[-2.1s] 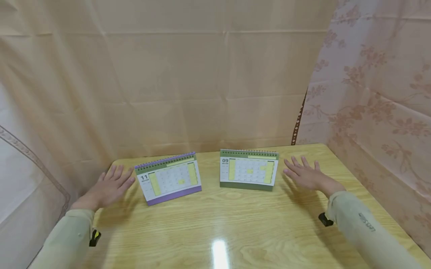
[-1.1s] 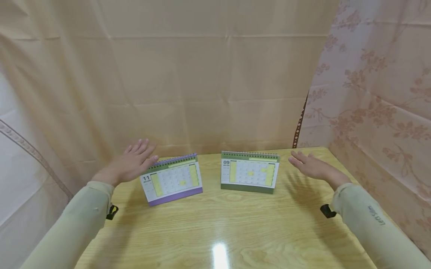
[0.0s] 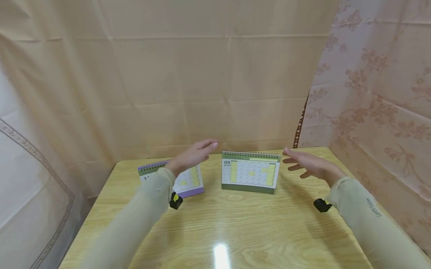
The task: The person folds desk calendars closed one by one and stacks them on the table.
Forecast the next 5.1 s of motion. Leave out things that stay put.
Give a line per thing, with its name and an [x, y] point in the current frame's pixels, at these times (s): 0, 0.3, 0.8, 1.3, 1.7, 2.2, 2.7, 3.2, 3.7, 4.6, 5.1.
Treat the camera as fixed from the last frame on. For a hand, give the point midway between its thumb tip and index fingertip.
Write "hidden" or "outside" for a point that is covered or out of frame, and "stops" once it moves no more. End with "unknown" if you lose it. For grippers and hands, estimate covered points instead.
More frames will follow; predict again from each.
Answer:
left hand: [219, 143] [220, 146] [228, 149] [229, 150] [229, 152] stops
right hand: [284, 152] [281, 154] [276, 155] [276, 154] [273, 154] [272, 159] stops

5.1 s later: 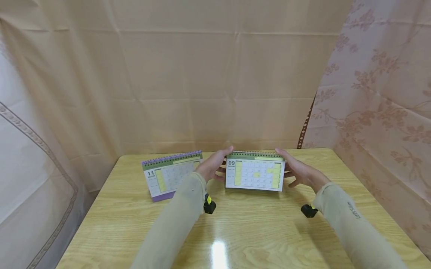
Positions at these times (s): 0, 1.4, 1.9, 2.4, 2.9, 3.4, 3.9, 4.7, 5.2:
right hand: [275, 158] [274, 158] [274, 158] [274, 157] [274, 156] [274, 156] [274, 154] [275, 150] [276, 150]

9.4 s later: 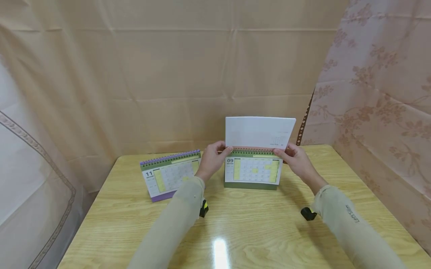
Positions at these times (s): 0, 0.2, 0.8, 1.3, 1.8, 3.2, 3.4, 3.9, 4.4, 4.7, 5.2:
right hand: [274, 147] [274, 146] [274, 147] [274, 148] [274, 152] [278, 153] [278, 153] [279, 154] stops

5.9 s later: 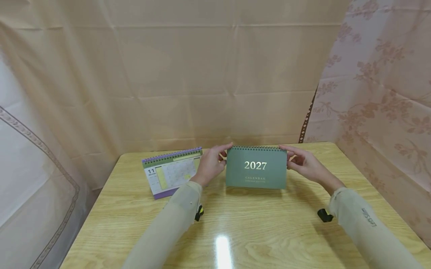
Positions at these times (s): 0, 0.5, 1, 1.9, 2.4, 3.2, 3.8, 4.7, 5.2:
left hand: [228, 153] [228, 153] [234, 152] [234, 152] [233, 152] [233, 152] [233, 153] [231, 155] [230, 163]
right hand: [283, 155] [283, 153] [282, 155] [279, 159] [277, 156] [277, 156] [278, 156] [280, 155] [282, 167]

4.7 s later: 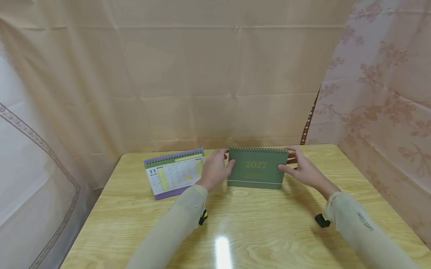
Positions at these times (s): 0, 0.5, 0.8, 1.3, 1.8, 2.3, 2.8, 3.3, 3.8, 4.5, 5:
green desk calendar: [257, 167] [256, 167] [257, 167] [257, 167] [256, 167] [257, 168] [256, 168] [257, 168] [257, 167] [253, 171] [240, 179]
left hand: [232, 156] [232, 164] [232, 166] [232, 167] [232, 167] [232, 168] [231, 171] [231, 171] [231, 171] [225, 178] [208, 185]
right hand: [282, 157] [284, 169] [284, 170] [283, 170] [284, 171] [284, 172] [283, 173] [285, 173] [286, 170] [281, 173] [275, 182]

